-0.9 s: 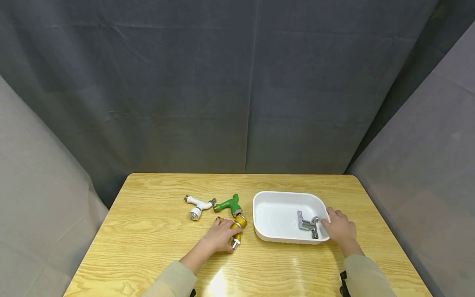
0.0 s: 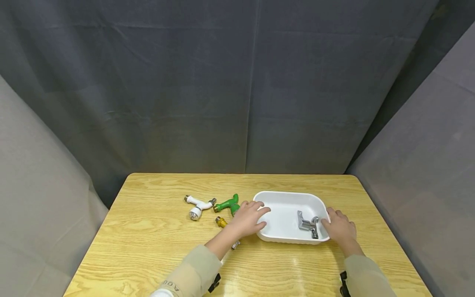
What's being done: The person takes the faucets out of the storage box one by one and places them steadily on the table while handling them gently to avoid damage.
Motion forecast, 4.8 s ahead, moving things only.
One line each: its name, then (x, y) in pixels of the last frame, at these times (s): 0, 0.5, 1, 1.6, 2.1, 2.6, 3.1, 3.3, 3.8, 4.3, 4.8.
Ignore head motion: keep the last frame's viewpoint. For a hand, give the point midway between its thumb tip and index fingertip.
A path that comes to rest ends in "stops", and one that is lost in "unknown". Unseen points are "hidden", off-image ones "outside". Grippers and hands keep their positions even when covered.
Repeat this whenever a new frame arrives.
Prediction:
chrome metal faucet: (308, 225) (308, 225) (308, 225) (308, 225) (310, 226) (308, 224) (302, 221) (298, 221) (293, 222) stops
left hand: (274, 214) (293, 217) (304, 222) (309, 225) (309, 226) (309, 226) (308, 224) (308, 225) (301, 226) stops

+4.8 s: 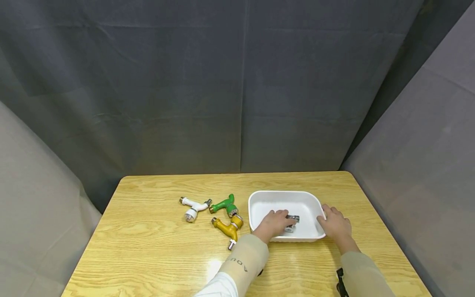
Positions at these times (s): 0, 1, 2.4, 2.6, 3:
chrome metal faucet: (290, 221) (284, 220) (271, 208) (267, 208) (250, 212)
left hand: (296, 224) (290, 228) (279, 217) (275, 215) (260, 218)

